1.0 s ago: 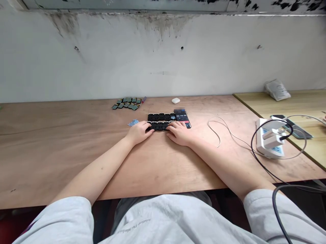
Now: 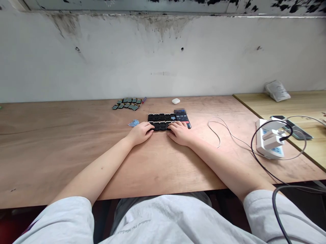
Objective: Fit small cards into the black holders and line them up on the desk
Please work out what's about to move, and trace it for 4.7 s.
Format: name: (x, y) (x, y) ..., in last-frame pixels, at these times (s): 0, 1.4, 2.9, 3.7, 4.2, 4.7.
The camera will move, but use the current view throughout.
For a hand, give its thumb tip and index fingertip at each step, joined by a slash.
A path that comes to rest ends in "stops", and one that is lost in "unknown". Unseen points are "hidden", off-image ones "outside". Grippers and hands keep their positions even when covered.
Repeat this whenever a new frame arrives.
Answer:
black card holder: (173, 117) (174, 119) (162, 141) (160, 128) (138, 118) (137, 118)
left hand: (153, 130)/(155, 129) (147, 124)/(149, 125) (162, 147)/(162, 141) (156, 132)/(161, 129) (135, 118)/(136, 116) (135, 117)/(137, 115)
right hand: (168, 133)/(167, 129) (167, 129)/(171, 123) (166, 142)/(163, 140) (166, 139)/(162, 130) (166, 140)/(163, 136) (167, 140)/(163, 137)

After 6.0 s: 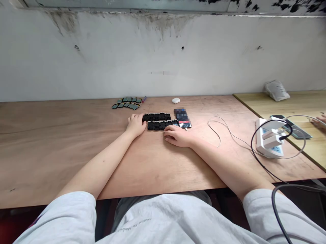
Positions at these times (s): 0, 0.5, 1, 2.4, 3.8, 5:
black card holder: (175, 123) (175, 123) (174, 125) (160, 138) (136, 118) (136, 118)
left hand: (145, 121)/(145, 116) (145, 121)/(148, 117) (152, 124)/(151, 119) (155, 131)/(157, 128) (133, 115)/(134, 117) (140, 117)/(138, 117)
right hand: (166, 139)/(164, 138) (166, 139)/(164, 138) (170, 129)/(169, 130) (166, 141)/(163, 141) (166, 138)/(163, 137) (165, 139)/(164, 139)

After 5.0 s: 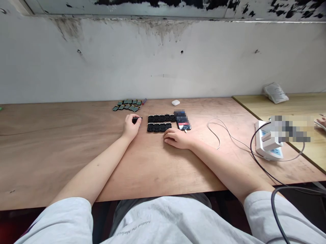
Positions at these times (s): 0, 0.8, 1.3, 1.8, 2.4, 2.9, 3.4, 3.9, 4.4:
black card holder: (136, 120) (138, 122) (141, 124) (141, 125) (142, 124) (142, 125) (142, 122) (139, 119) (146, 128)
left hand: (140, 119)/(139, 118) (141, 118)/(134, 125) (146, 122)/(140, 124) (146, 123)/(140, 127) (144, 127)/(142, 124) (144, 126)/(145, 125) (143, 125)/(144, 120) (136, 119)/(138, 116) (147, 127)/(146, 127)

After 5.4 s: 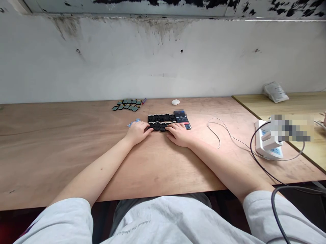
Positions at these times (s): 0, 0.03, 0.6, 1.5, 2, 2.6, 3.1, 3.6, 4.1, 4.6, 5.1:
black card holder: (173, 118) (173, 118) (173, 118) (173, 124) (172, 126) (163, 139) stops
small blue card: hidden hidden hidden hidden (133, 122) (153, 130) (161, 138) (162, 139) (162, 138) (162, 137) (151, 126)
left hand: (151, 128)/(149, 128) (150, 127)/(148, 128) (142, 124)/(141, 120) (136, 122)/(137, 121) (135, 119)/(137, 121) (151, 130)/(156, 130) (159, 137)/(163, 136) (159, 141)/(164, 139) stops
right hand: (168, 135)/(164, 129) (168, 135)/(164, 129) (166, 131)/(169, 122) (169, 129)/(171, 130) (167, 133)/(171, 137) (166, 142)/(160, 139) (166, 141)/(162, 137) stops

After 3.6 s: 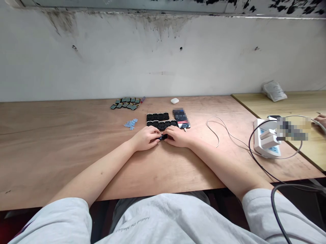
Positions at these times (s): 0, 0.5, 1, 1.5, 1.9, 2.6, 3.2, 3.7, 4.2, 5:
black card holder: (164, 137) (164, 136) (163, 136) (163, 137) (144, 115) (146, 117) (150, 117) stops
black card holder: hidden hidden hidden hidden (168, 125) (168, 125) (168, 125) (171, 125) (166, 135) (164, 136)
small blue card: (161, 138) (161, 137) (161, 136) (150, 124) (142, 116) (146, 117) (149, 118) stops
small blue card: hidden hidden hidden hidden hidden hidden hidden hidden (135, 120) (160, 134)
left hand: (158, 140)/(163, 138) (159, 141)/(164, 138) (158, 139)/(163, 138) (159, 139)/(164, 137) (143, 119)/(144, 116) (146, 121)/(147, 117) (144, 122)/(149, 117) (137, 121)/(138, 120) (134, 117)/(135, 118) (158, 134)/(162, 134)
right hand: (166, 140)/(161, 136) (165, 140)/(162, 135) (164, 140)/(162, 136) (165, 140)/(162, 136) (167, 134)/(162, 127) (167, 134)/(164, 131) (171, 130)/(169, 127) (169, 129)/(173, 128) (164, 139)/(165, 139) (165, 140)/(164, 137)

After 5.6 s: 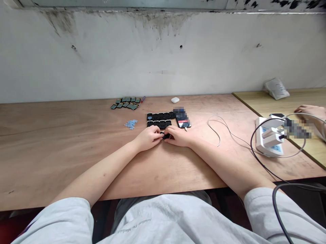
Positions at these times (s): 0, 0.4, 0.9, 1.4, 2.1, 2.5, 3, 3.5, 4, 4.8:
black card holder: (166, 136) (166, 135) (165, 136) (165, 136) (165, 135) (155, 125) (142, 125) (145, 126) (149, 126) (149, 126)
small blue card: (162, 135) (163, 135) (163, 136) hidden hidden (153, 126) (152, 126) (150, 127) stops
left hand: (162, 138)/(165, 138) (161, 139)/(166, 137) (160, 138)/(165, 138) (160, 139)/(164, 137) (160, 139)/(163, 138) (152, 129)/(152, 127) (144, 126)/(142, 128) (147, 126)/(147, 129) (150, 127)/(151, 126) (135, 123)/(135, 121)
right hand: (165, 140)/(164, 136) (165, 140)/(164, 136) (165, 140)/(164, 136) (165, 140)/(163, 136) (166, 139)/(163, 135) (167, 135)/(164, 131) (168, 135)/(165, 135) (167, 135)/(165, 135) (170, 125)/(171, 123) (166, 128)/(170, 124)

